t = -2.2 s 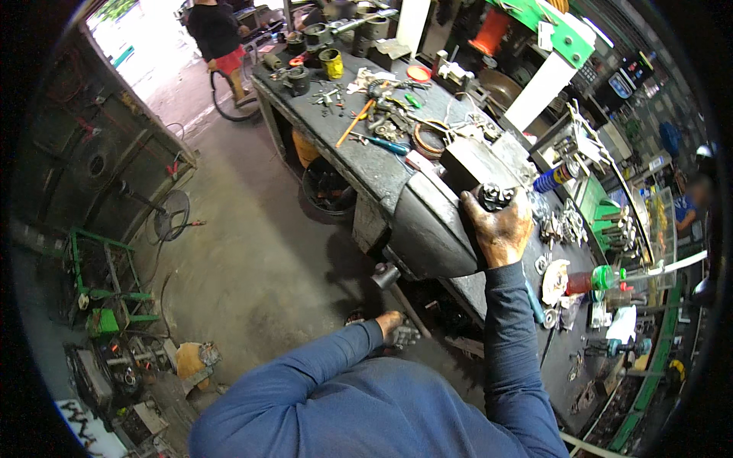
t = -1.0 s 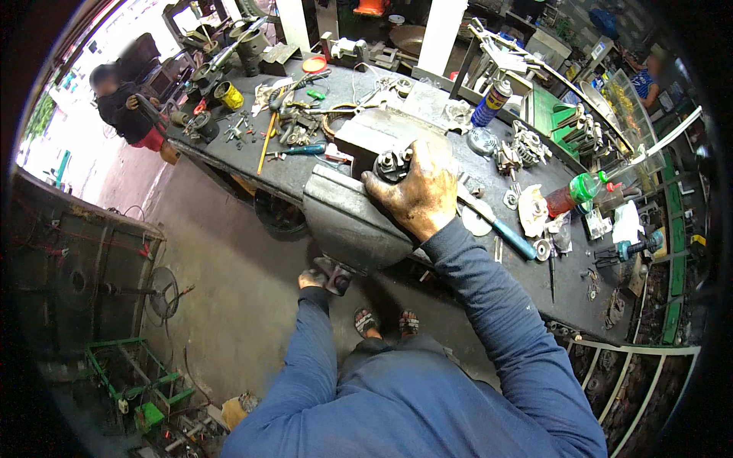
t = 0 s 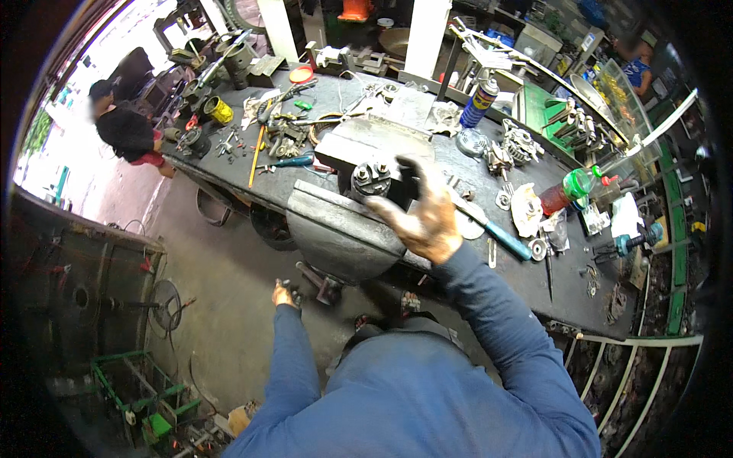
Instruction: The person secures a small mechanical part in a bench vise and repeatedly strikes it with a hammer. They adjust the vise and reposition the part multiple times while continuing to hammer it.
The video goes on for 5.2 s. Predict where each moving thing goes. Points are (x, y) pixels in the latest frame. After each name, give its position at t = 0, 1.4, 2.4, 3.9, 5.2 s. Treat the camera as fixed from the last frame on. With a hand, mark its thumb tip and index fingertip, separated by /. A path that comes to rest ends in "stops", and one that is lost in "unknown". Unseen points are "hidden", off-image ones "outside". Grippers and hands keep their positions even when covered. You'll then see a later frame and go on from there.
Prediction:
black cylindrical starter solenoid: (370, 181) (359, 185) (371, 175) (385, 172) (377, 186)
steel bench vise handle: (316, 281) (308, 297) (410, 311) (277, 255) (330, 307)
left hand: (275, 278)/(287, 279) (298, 277)/(293, 275) (425, 294)/(434, 305) (230, 236)/(247, 243) (306, 260)/(315, 267)
right hand: (380, 199)/(410, 162) (362, 207)/(346, 166) (372, 208)/(355, 158) (363, 189)/(391, 153) (457, 227)/(485, 203)

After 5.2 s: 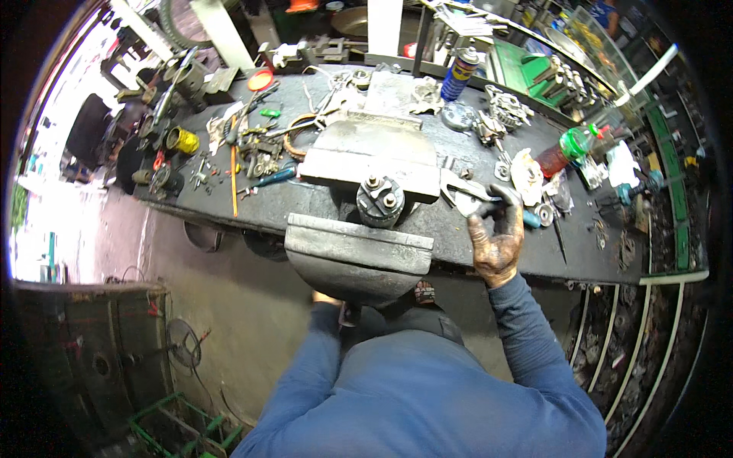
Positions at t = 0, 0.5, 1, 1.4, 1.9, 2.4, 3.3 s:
steel bench vise handle: (347, 314) (314, 298) (348, 314) stops
claw hammer with teal grip: (481, 197) (481, 197) (466, 194) (469, 188) (526, 249) (514, 261) (513, 233)
small steel punch: hidden hidden (254, 300) (321, 172) (392, 160) (393, 155) (404, 163)
left hand: (309, 270)/(320, 275) (277, 267)/(288, 270) (249, 302)/(259, 292) (338, 195)/(323, 167) (403, 166)/(396, 167) (402, 162)/(399, 162) (408, 175)/(402, 175)
right hand: (466, 219)/(491, 186) (464, 245)/(479, 227) (468, 203)/(466, 184) (468, 191)/(472, 178) (517, 261)/(517, 254) (503, 274)/(503, 272) (510, 246)/(496, 245)

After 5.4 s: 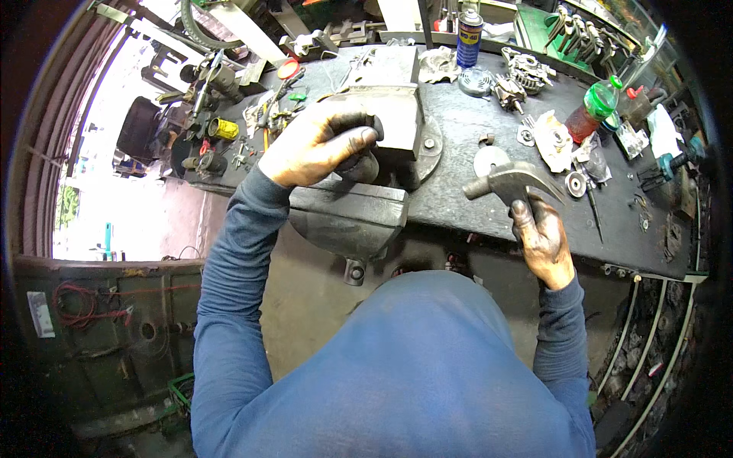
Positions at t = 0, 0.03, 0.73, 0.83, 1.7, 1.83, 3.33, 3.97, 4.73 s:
claw hammer with teal grip: (515, 192) (514, 187) (517, 122) (520, 152) (513, 173) (510, 163) (513, 177) (503, 156) (504, 97)
small steel punch: (372, 126) (373, 128) (364, 112) (355, 113) (353, 115) (358, 116) (344, 124) (359, 121) (360, 123)
left hand: (371, 138)/(372, 138) (373, 142)/(374, 137) (367, 122)/(370, 128) (361, 117)/(366, 126) (357, 123)/(358, 134) (363, 118)/(365, 132) (345, 120)/(356, 133) (365, 134)/(363, 134) (363, 137)/(367, 132)
right hand: (516, 203)/(514, 209) (513, 199)/(513, 204) (513, 147)/(511, 138) (519, 171)/(518, 167) (514, 189)/(514, 187) (510, 177)/(515, 178) (515, 189)/(516, 198) (505, 171)/(508, 172) (508, 124)/(506, 125)

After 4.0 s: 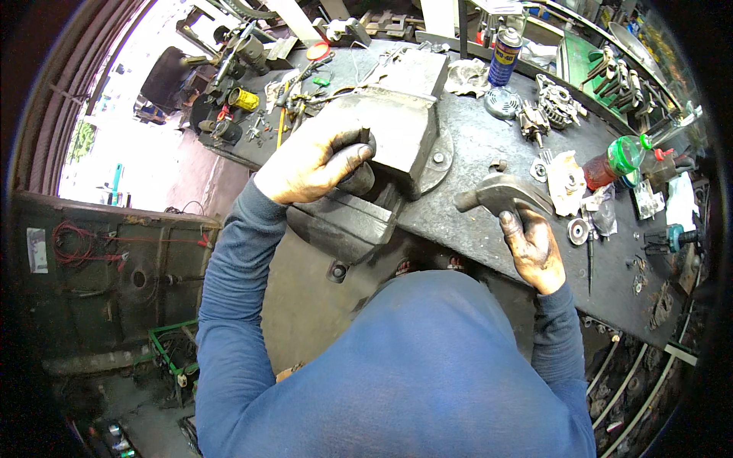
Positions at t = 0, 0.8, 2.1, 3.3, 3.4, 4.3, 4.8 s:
claw hammer with teal grip: (506, 197) (518, 145) (507, 185) (515, 197) (515, 197) (437, 80) (513, 172)
small steel punch: (364, 136) (364, 138) (346, 133) (341, 138) (344, 137) (378, 138) (339, 133)
left hand: (367, 151)/(366, 149) (363, 154)/(370, 148) (356, 141)/(355, 149) (347, 135)/(353, 144) (351, 138)/(353, 146) (374, 156)/(378, 144) (342, 131)/(352, 139)
right hand: (503, 214)/(508, 212) (512, 177)/(513, 174) (508, 203)/(509, 199) (516, 212)/(515, 221) (517, 211)/(517, 219) (451, 111)/(460, 89) (517, 187)/(515, 192)

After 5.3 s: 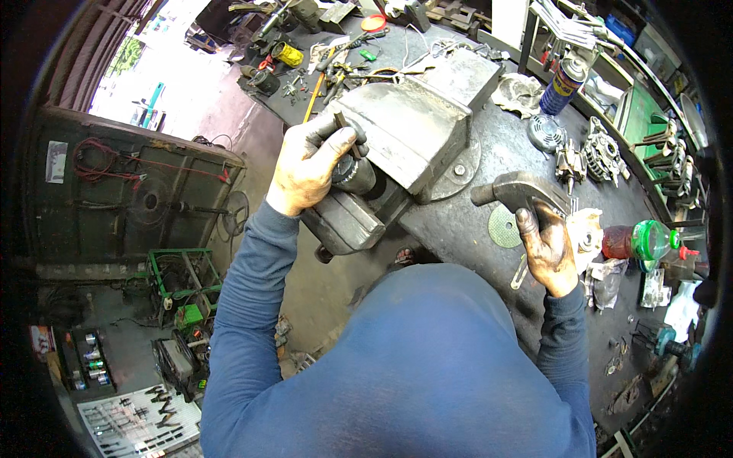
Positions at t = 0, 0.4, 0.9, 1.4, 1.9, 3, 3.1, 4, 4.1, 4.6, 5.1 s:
claw hammer with teal grip: (521, 195) (515, 175) (482, 2) (498, 106) (508, 217) (454, 98) (481, 93) (512, 176) (506, 171) outside (479, 60)
small steel punch: (347, 132) (354, 132) (368, 137) (364, 126) (342, 133) (379, 144) (374, 141) (345, 135) (344, 135) (362, 135) (354, 133)
left hand: (351, 133)/(358, 146) (359, 136)/(364, 144) (367, 149)/(368, 142) (366, 138)/(373, 138) (345, 130)/(354, 133) (369, 154)/(375, 142) (366, 155)/(371, 143) (352, 135)/(355, 142) (352, 136)/(354, 143) (366, 149)/(359, 138) (360, 143)/(356, 141)
right hand: (520, 211)/(526, 209) (510, 198)/(518, 191) (502, 52)/(488, 38) (494, 144)/(510, 141) (506, 235)/(508, 232) (457, 137)/(465, 111) (483, 138)/(489, 115) (509, 197)/(513, 200) (503, 190)/(506, 188) (424, 33)/(415, 16) (481, 101)/(492, 81)

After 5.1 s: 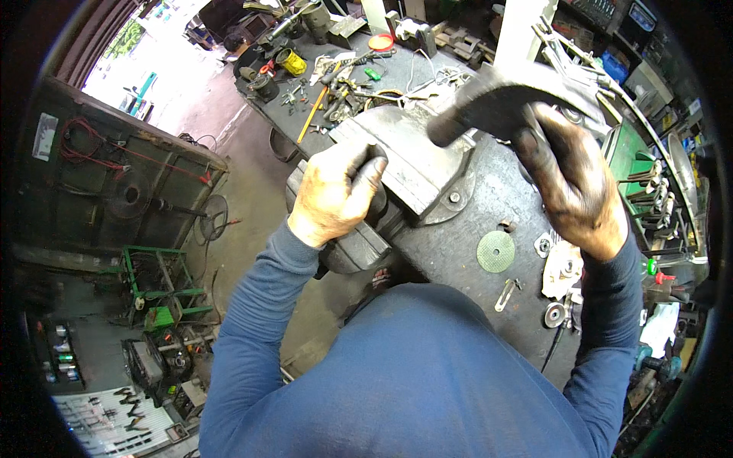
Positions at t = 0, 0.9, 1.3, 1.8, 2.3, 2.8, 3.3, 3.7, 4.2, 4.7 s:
claw hammer with teal grip: (512, 106) (503, 213) (492, 176) (484, 112) (498, 220) (498, 215) (502, 170) outside (516, 153) (500, 226)
small steel punch: (372, 152) (361, 152) (376, 149) (380, 156) (346, 153) (351, 158) (354, 150) (379, 145) (358, 156) (351, 158)
left hand: (378, 163)/(372, 161) (369, 157)/(365, 164) (382, 166)/(370, 164) (378, 172)/(374, 166) (350, 149)/(356, 152) (352, 149)/(352, 159) (368, 158)/(358, 159) (386, 161)/(378, 149) (365, 149)/(365, 160) (354, 147)/(356, 161)
right hand: (511, 145)/(518, 125) (506, 230)/(506, 220) (498, 197)/(494, 176) (496, 147)/(500, 118) (502, 236)/(499, 231) (502, 229)/(499, 222) (505, 189)/(504, 183) (474, 27)/outside (522, 180)/(522, 171) (506, 235)/(499, 239)

